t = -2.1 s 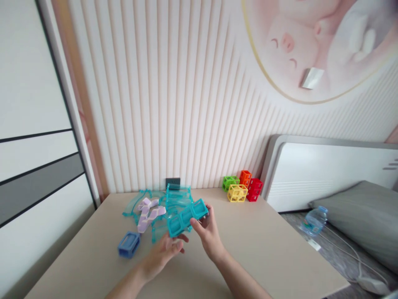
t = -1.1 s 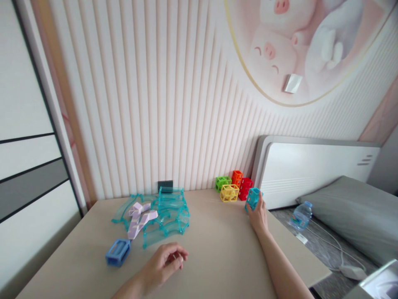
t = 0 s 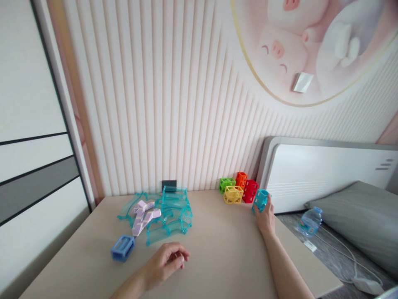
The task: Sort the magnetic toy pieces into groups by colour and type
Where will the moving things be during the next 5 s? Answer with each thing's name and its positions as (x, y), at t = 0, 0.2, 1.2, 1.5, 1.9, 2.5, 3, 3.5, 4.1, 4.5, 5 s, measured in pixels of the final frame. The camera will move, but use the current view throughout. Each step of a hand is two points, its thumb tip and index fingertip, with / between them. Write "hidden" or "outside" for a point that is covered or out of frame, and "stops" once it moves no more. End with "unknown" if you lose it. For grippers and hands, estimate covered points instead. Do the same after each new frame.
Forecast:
small blue magnetic block: (123, 248) (123, 248) (123, 248) (123, 248) (123, 248) (118, 237) (174, 222) (171, 222) (176, 225) (172, 226) (173, 221)
left hand: (186, 258)/(189, 260) (186, 259)/(189, 260) (163, 240)/(171, 226) (163, 234)/(171, 226) (129, 244)/(136, 232) (125, 239)/(128, 225) (174, 226)/(174, 211) (169, 225)/(163, 210) (171, 226)/(175, 225) (170, 225)/(171, 222) (167, 224)/(172, 218)
right hand: (255, 203)/(268, 194) (255, 203)/(270, 195) (177, 236)/(169, 227) (180, 232)/(171, 226) (180, 233)/(171, 226) (180, 234)/(172, 226) (184, 223)/(180, 211) (179, 231)/(176, 219) (179, 231)/(178, 216) (180, 230)/(177, 219) (181, 226)/(178, 216)

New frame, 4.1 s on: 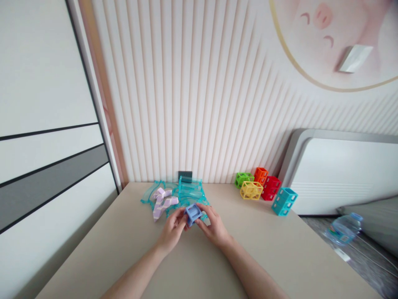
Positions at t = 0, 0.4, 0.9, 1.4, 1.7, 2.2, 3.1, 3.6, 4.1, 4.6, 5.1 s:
small blue magnetic block: (193, 213) (190, 214) (191, 209) (196, 210) (196, 213) (194, 211) (297, 225) (299, 226) (295, 227) stops
left hand: (189, 214)/(192, 213) (188, 213)/(188, 211) (185, 211)/(189, 206) (189, 216)/(191, 206) (193, 220)/(191, 206) (193, 219)/(191, 209) (193, 221)/(195, 227) (193, 223)/(196, 229) (187, 222)/(193, 213) (185, 225)/(193, 213) (180, 222)/(189, 208)
right hand: (197, 220)/(196, 205) (197, 219)/(195, 208) (199, 215)/(196, 206) (202, 212)/(199, 203) (203, 215)/(197, 208) (195, 220)/(194, 208) (294, 226)/(301, 216) (293, 224)/(309, 215) (211, 205)/(205, 199) (195, 223)/(190, 211) (196, 219)/(190, 211)

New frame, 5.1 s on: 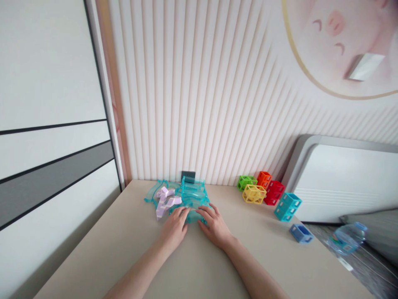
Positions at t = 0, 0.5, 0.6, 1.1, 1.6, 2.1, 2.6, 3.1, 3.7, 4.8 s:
clear teal straight track: (193, 216) (193, 216) (194, 216) (195, 213) (194, 200) (201, 213) (204, 218) (204, 231) stops
clear teal curved track: hidden hidden hidden (204, 225) (204, 225) (207, 225) (222, 210) (224, 206) stops
left hand: (183, 222)/(192, 209) (182, 224)/(188, 209) (182, 223)/(187, 211) (188, 222)/(192, 210) (186, 212)/(189, 203) (191, 221)/(195, 209) (193, 227)/(197, 216) (193, 233)/(200, 224) (191, 236)/(196, 227) (192, 239)/(196, 228)
right hand: (200, 220)/(194, 212) (205, 214)/(199, 209) (207, 211)/(202, 208) (211, 208)/(206, 205) (211, 211)/(210, 198) (205, 229)/(200, 221) (222, 212)/(220, 209) (223, 208)/(223, 204) (193, 193)/(189, 191) (193, 193)/(190, 190)

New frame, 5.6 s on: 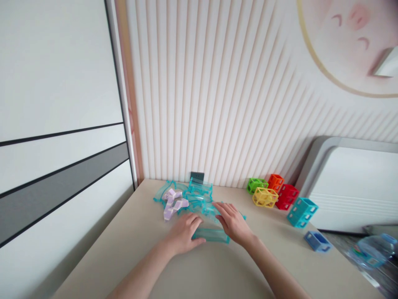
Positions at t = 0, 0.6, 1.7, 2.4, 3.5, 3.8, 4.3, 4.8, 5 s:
clear teal straight track: (211, 209) (210, 225) (212, 230) stops
left hand: (203, 239)/(203, 226) (196, 231)/(199, 221) (194, 239)/(199, 219) (193, 240)/(198, 218) (196, 242)/(197, 222) (197, 244)/(197, 216) stops
right hand: (216, 214)/(210, 204) (217, 235)/(210, 221) (228, 241)/(225, 227) (230, 242)/(226, 229) (234, 206)/(232, 211) (214, 197)/(211, 191) unknown

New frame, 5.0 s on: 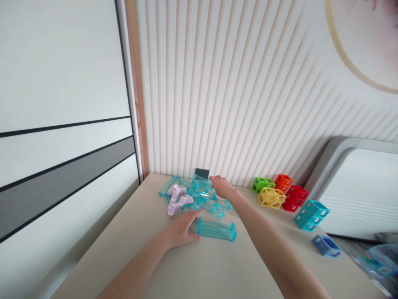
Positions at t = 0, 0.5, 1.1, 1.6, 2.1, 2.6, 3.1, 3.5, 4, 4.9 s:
clear teal straight track: (205, 182) (207, 177) (214, 199) (215, 214) (218, 216) (219, 222) (219, 223) stops
left hand: (198, 239)/(203, 211) (198, 239)/(203, 210) (202, 230)/(201, 203) (201, 223)/(201, 206) (202, 220)/(201, 206) (201, 227)/(202, 212) (200, 229)/(203, 214) (201, 232)/(202, 214) (203, 232)/(201, 217) (200, 237)/(201, 220)
right hand: (213, 186)/(209, 181) (216, 178)/(212, 174) (226, 201)/(221, 192) (227, 224)/(220, 212) (233, 226)/(231, 209) (235, 230)/(232, 214) (234, 232)/(230, 213) (232, 238)/(230, 219) (232, 238)/(230, 223) (233, 244)/(231, 231)

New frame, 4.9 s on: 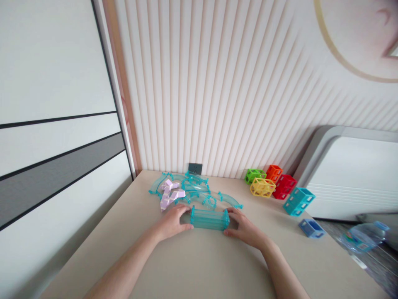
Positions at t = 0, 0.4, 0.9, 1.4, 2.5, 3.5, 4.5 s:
clear teal straight track: (197, 180) (197, 180) (197, 180) (197, 180) (196, 172) (199, 169) (201, 204)
left hand: (192, 228)/(193, 212) (193, 227)/(194, 213) (192, 227)/(193, 213) (192, 228)/(193, 213) (193, 228)/(193, 214) (193, 228)/(193, 213) (187, 219)/(185, 193)
right hand: (225, 232)/(222, 220) (224, 232)/(222, 220) (223, 230)/(221, 215) (236, 205)/(230, 203) (206, 172)/(206, 173) (209, 165)/(209, 167) (219, 195)/(213, 204)

